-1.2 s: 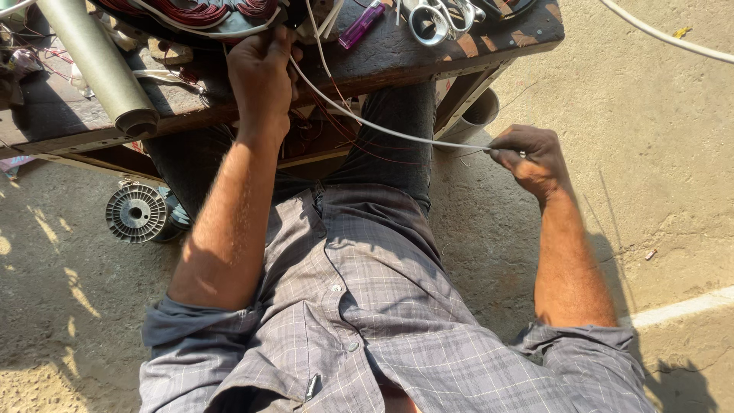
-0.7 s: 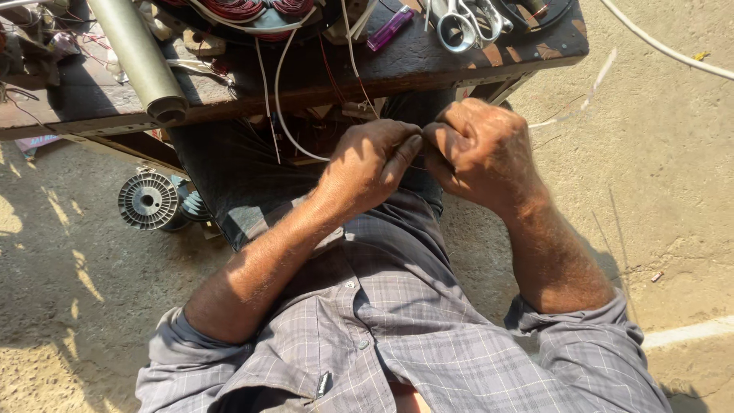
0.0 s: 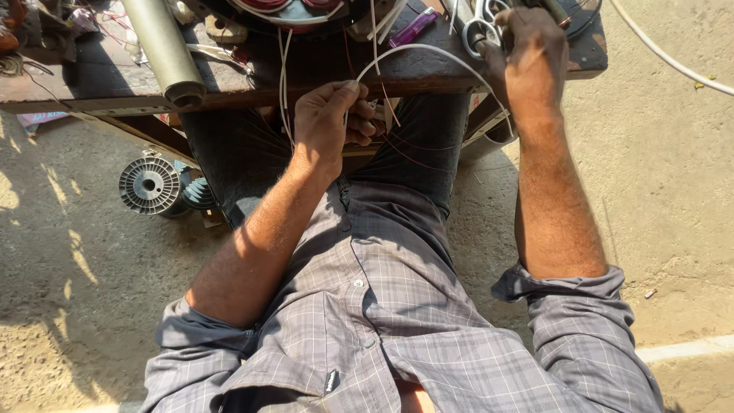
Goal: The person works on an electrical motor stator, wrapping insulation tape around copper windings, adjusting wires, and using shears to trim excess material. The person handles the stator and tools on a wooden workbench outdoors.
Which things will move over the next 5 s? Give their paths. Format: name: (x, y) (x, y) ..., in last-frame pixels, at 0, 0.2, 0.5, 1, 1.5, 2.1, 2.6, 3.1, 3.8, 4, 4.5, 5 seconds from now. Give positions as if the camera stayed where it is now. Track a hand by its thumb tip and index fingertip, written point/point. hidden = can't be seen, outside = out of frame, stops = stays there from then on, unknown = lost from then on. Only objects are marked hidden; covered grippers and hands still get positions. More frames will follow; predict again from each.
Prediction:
large metal shears: (484, 23) (486, 24) (507, 93) (429, 193) (415, 191) (421, 187) (477, 25) (476, 36) stops
long white insulation sleeve: (396, 49) (404, 54) (378, 51) (397, 79) (394, 89) (430, 127) (426, 147) (457, 158) (473, 181) (476, 201) (399, 154) (368, 142)
short white insulation sleeve: hidden hidden hidden hidden hidden (314, 134) (350, 144) (326, 131) (509, 115) (499, 174) (376, 144) (352, 44)
thin red copper wire: (396, 147) (396, 147) (396, 147) (396, 147) (396, 147) (396, 147) (396, 147) (396, 147) (396, 147) (396, 147) (381, 123) (367, 100)
white-sleeved lead wire: (375, 46) (375, 46) (375, 46) (375, 46) (375, 46) (375, 46) (375, 46) (375, 46) (375, 46) (373, 28) (416, 11) (432, 22)
left hand: (349, 87)/(363, 96) (353, 88)/(365, 99) (323, 87)/(336, 93) (351, 104)/(369, 100) (349, 108)/(364, 107) (317, 95)/(327, 101) (347, 99)/(360, 108) (328, 87)/(335, 93) (338, 58)/(338, 50) (372, 53)/(366, 30) (382, 21)/(385, 5) (336, 36)/(344, 31)
right hand: (486, 42)/(499, 27) (485, 43)/(502, 18) (513, 143)/(525, 107) (454, 255)/(435, 195) (453, 259)/(424, 191) (446, 234)/(424, 188) (479, 48)/(487, 23) (440, 129)/(444, 125) (488, 126)/(479, 129) (482, 185)/(474, 182) (381, 151)/(387, 143) (351, 55)/(352, 45)

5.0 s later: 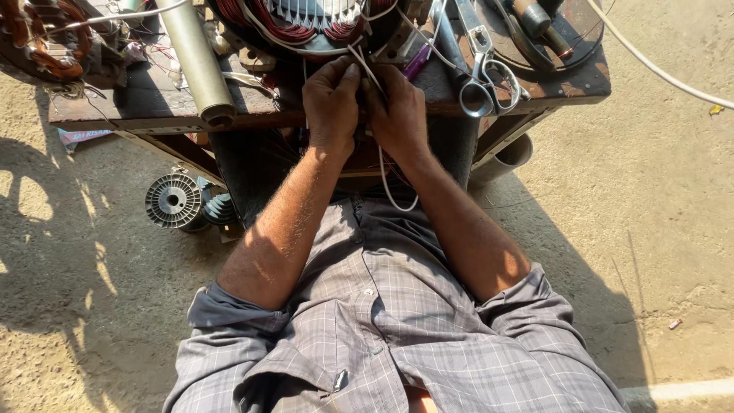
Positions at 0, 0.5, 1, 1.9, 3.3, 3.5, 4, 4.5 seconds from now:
long white insulation sleeve: (382, 161) (402, 170) (488, 260) (517, 261) (549, 223) (548, 224) (516, 216) (479, 208)
short white insulation sleeve: (369, 71) (376, 92) (487, 266) (474, 270) (492, 238) (487, 242) (491, 242) (459, 245)
thin red copper wire: (377, 112) (372, 101) (428, 163) (319, 175) (291, 193) (291, 191) (301, 190) (305, 183)
left hand: (354, 65)/(362, 60) (365, 66)/(374, 66) (376, 56)/(385, 62) (451, 246)/(454, 244) (368, 238)/(381, 219) (369, 239)/(381, 222) (363, 234)/(376, 223) (361, 227)/(375, 227)
right hand: (368, 81)/(369, 72) (377, 108)/(373, 116) (488, 262)/(484, 259) (482, 256)/(479, 248) (492, 215)/(487, 195) (486, 216)/(480, 197) (475, 220)/(468, 202) (436, 210)/(437, 197)

